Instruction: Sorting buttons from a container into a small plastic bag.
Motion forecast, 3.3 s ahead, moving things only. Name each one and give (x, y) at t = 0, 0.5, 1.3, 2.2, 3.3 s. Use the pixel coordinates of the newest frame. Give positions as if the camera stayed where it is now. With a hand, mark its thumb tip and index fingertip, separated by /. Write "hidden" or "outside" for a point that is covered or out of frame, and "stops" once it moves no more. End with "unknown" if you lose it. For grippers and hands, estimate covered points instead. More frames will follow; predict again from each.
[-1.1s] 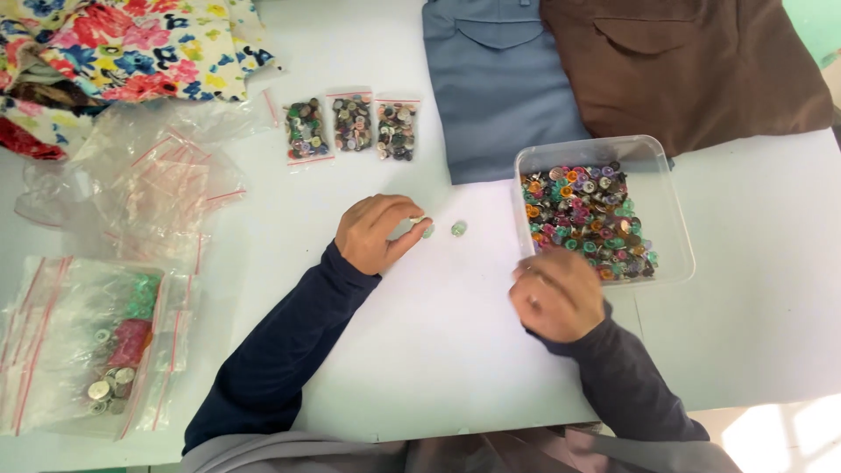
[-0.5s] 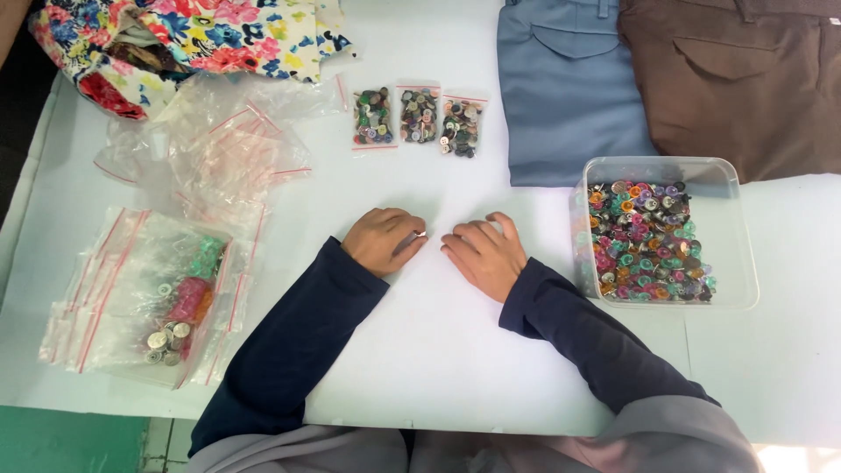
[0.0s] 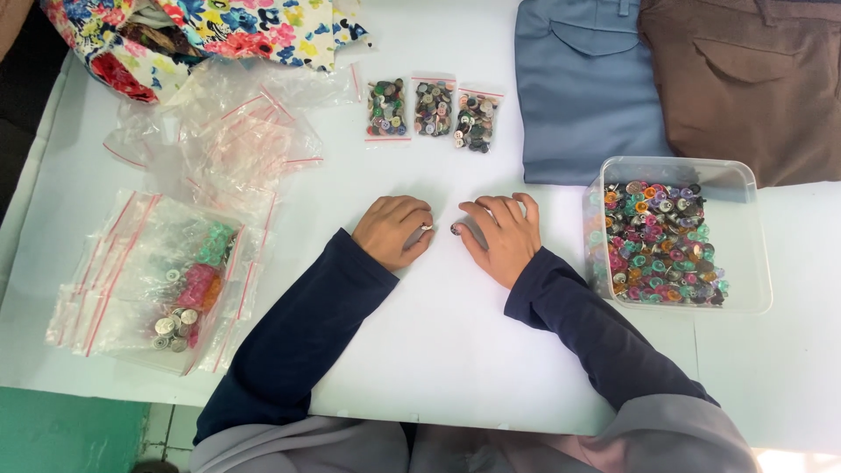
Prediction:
left hand: (432, 230)/(427, 223) (431, 230)/(430, 222) (432, 231)/(430, 224) (482, 231)/(484, 219) (610, 249)/(621, 228)
right hand: (460, 224)/(461, 207) (460, 229)/(461, 226) (467, 227)/(467, 228) (552, 282)/(546, 265) (635, 248)/(645, 213)

